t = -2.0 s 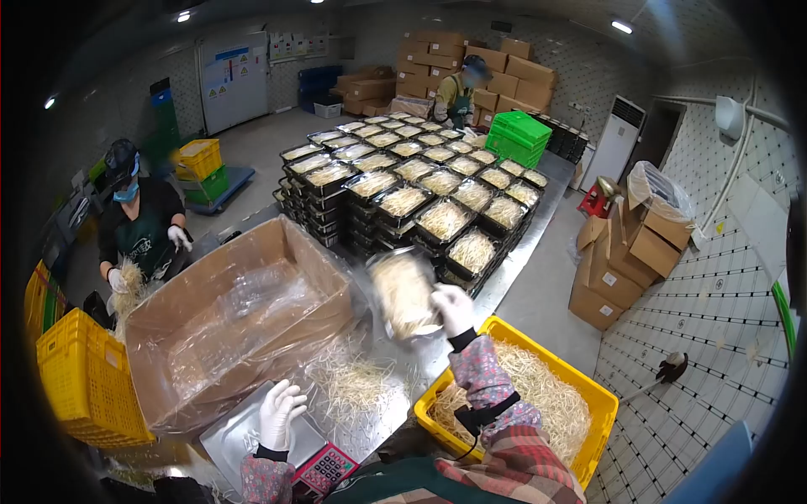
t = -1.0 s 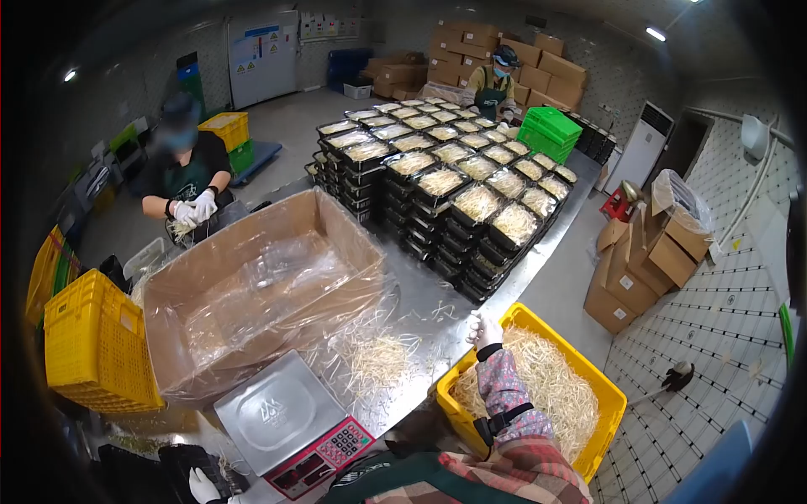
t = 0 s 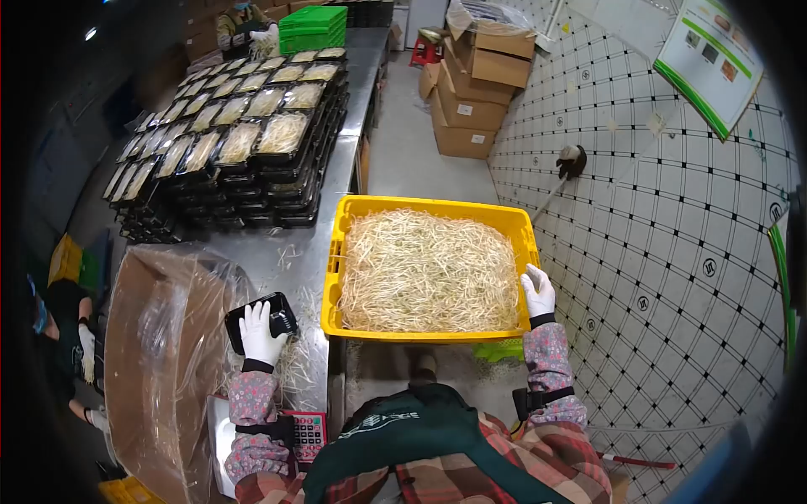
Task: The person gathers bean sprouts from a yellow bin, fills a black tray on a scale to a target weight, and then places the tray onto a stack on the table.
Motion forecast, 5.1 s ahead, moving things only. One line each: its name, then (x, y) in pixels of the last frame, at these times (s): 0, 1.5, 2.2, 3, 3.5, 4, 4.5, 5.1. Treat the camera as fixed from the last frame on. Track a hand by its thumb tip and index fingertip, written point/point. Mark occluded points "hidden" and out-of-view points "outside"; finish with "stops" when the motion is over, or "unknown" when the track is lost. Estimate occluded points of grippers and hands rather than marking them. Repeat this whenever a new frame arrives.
bunch of bean sprouts: hidden hidden (502, 210) (449, 265) (417, 295) (465, 224) (422, 231) (472, 232)
left hand: (283, 338)/(266, 303) (469, 292)/(475, 263) (490, 216)/(496, 194) (421, 321)/(420, 308) (405, 323)/(403, 269) (401, 286)/(401, 259) (414, 256)/(408, 207) (402, 270)/(403, 253)
right hand: (520, 277)/(525, 267) (492, 295)/(488, 273) (512, 221)/(515, 186) (470, 294)/(461, 287) (441, 326)/(432, 271) (474, 241)/(473, 213) (436, 252)/(439, 207) (474, 246)/(473, 235)

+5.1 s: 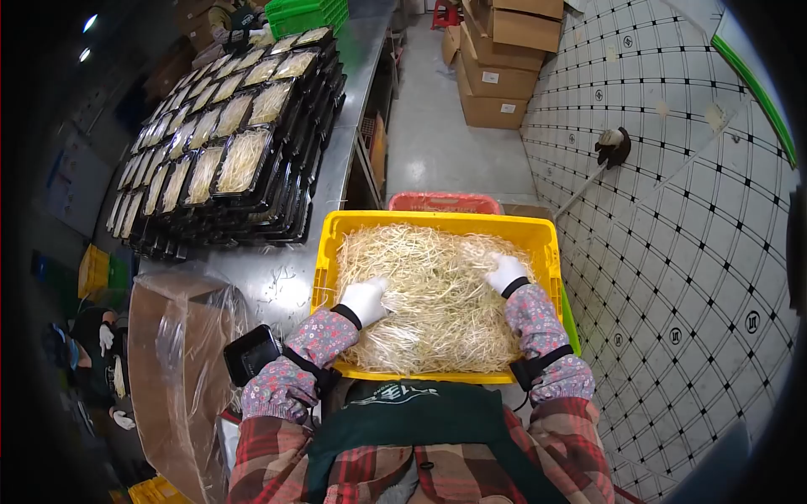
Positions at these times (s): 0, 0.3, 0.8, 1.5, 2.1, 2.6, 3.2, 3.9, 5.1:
black plastic tray: (252, 354) (252, 354) (252, 354) (253, 354) (263, 351) (230, 343) (242, 453) (237, 456) (233, 461)
bunch of bean sprouts: (479, 256) (410, 294) (386, 329) (412, 273) (425, 280) (315, 307) (239, 461) (234, 454) (230, 452)
left hand: (389, 309)/(391, 288) (400, 327)/(395, 273) (366, 340)/(353, 320) (234, 353)/(215, 345) (234, 369)/(234, 370) (237, 360)/(196, 358) (237, 471)/(223, 470) (232, 468)/(215, 466) (236, 458)/(215, 455)
right hand: (479, 276)/(481, 259) (422, 299)/(425, 258) (392, 350)/(398, 285) (415, 308)/(425, 257) (434, 305)/(437, 263) (341, 325)/(314, 277) (241, 460)/(221, 457) (237, 439)/(230, 433) (229, 437)/(229, 433)

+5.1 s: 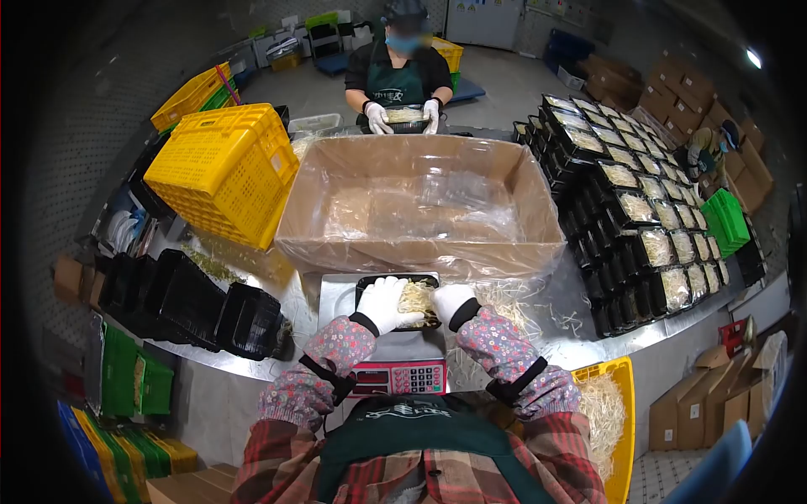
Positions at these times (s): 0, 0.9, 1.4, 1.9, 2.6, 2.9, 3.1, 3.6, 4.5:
left hand: (419, 317)/(406, 282) (407, 301)/(404, 288) (399, 292)/(393, 270) (259, 370)/(256, 360) (354, 283)/(350, 261) (289, 289)/(281, 275) (288, 291)/(281, 277) (361, 329)/(353, 302) (365, 292)/(359, 283)
right hand: (436, 303)/(440, 302) (388, 300)/(412, 278) (460, 209)/(469, 187) (484, 227)/(483, 224) (430, 266)/(420, 258) (414, 327)/(416, 324) (411, 330)/(419, 327) (432, 308)/(429, 282) (425, 277)/(432, 281)

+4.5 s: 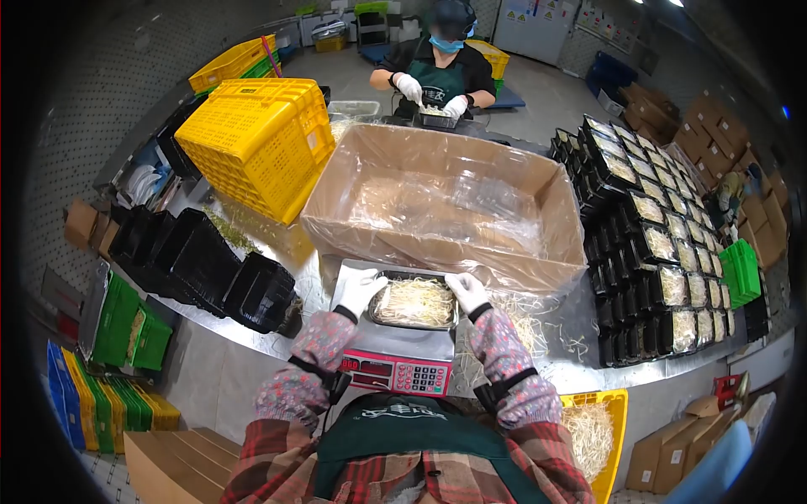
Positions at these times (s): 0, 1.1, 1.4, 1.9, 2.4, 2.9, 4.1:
black plastic tray: (414, 301) (410, 294) (409, 304) (548, 311) (582, 268) (577, 246) (576, 242)
clear plastic lid: (414, 299) (410, 290) (412, 303) (552, 311) (587, 267) (579, 245) (578, 241)
bunch of bean sprouts: (414, 301) (410, 294) (408, 306) (549, 311) (587, 268) (578, 246) (577, 242)
left hand: (384, 283)/(379, 273) (402, 313)/(421, 323) (391, 317)/(404, 337) (421, 309)/(430, 323) (426, 322)/(430, 329) (429, 320)/(431, 328) (427, 331)/(430, 337)
right hand: (446, 277)/(452, 283) (372, 275)/(386, 261) (396, 280)/(402, 269) (568, 318)/(563, 318) (592, 278)/(587, 280) (571, 252)/(572, 254) (569, 249)/(569, 250)

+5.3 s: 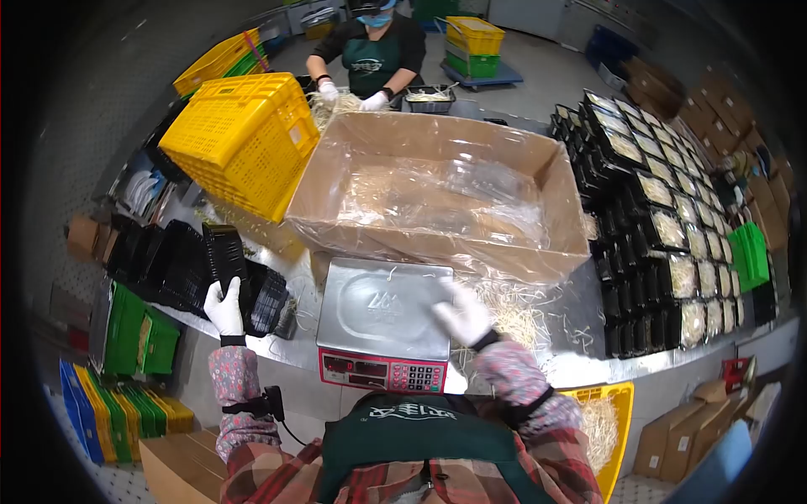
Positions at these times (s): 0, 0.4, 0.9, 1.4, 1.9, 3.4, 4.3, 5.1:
black plastic tray: (224, 258) (349, 238) (526, 326) (515, 326) stops
bunch of bean sprouts: hidden hidden hidden hidden hidden hidden (559, 495) outside
left hand: (234, 280)/(232, 281) (345, 268)/(344, 257) (507, 348)/(534, 335) (532, 501)/(564, 490) outside (530, 502)/outside (551, 489)/(572, 485) (558, 496)/outside
right hand: (437, 308)/(445, 284) (431, 294)/(457, 272) (537, 475)/(558, 468) outside outside outside outside/(563, 500) outside

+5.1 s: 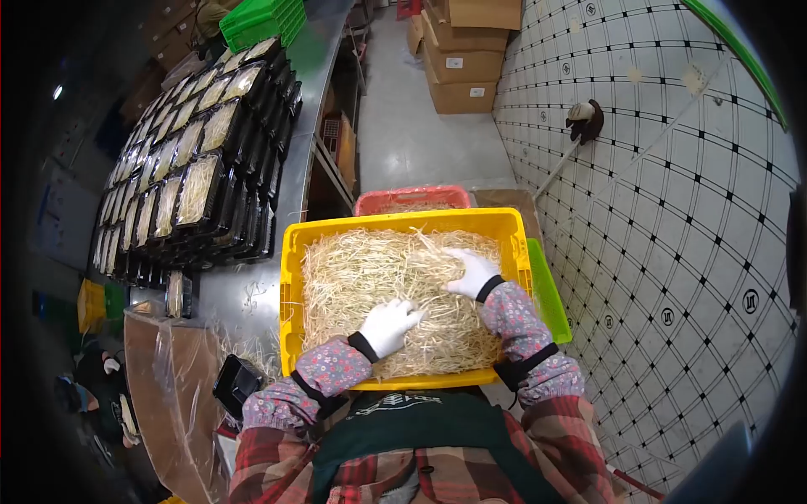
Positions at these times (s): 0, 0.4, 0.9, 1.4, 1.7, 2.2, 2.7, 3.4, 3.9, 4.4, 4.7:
black plastic tray: (238, 384) (238, 384) (238, 384) (238, 384) (238, 384) (236, 383) (242, 380) (255, 377) (207, 421) (222, 458) (235, 470)
bunch of bean sprouts: (435, 267) (442, 307) (447, 289) (464, 268) (456, 277) (444, 291) (438, 289) (427, 303) (317, 343) (213, 470) (234, 481)
left hand: (402, 333)/(425, 313) (420, 324)/(444, 273) (424, 305)/(425, 274) (431, 309)/(457, 278) (389, 309)/(378, 271) (220, 381)/(197, 390) (228, 396)/(229, 405) (253, 409)/(253, 408) (195, 460)/(189, 456) (216, 480)/(201, 477) (230, 491)/(218, 497)
right hand: (447, 290)/(448, 250) (453, 339)/(459, 277) (472, 299)/(472, 276) (468, 280)/(478, 243) (444, 273)/(468, 248) (433, 325)/(440, 265) (444, 308)/(446, 267) (433, 331)/(436, 276) (325, 357)/(309, 316) (219, 471)/(202, 464) (243, 479)/(221, 478)

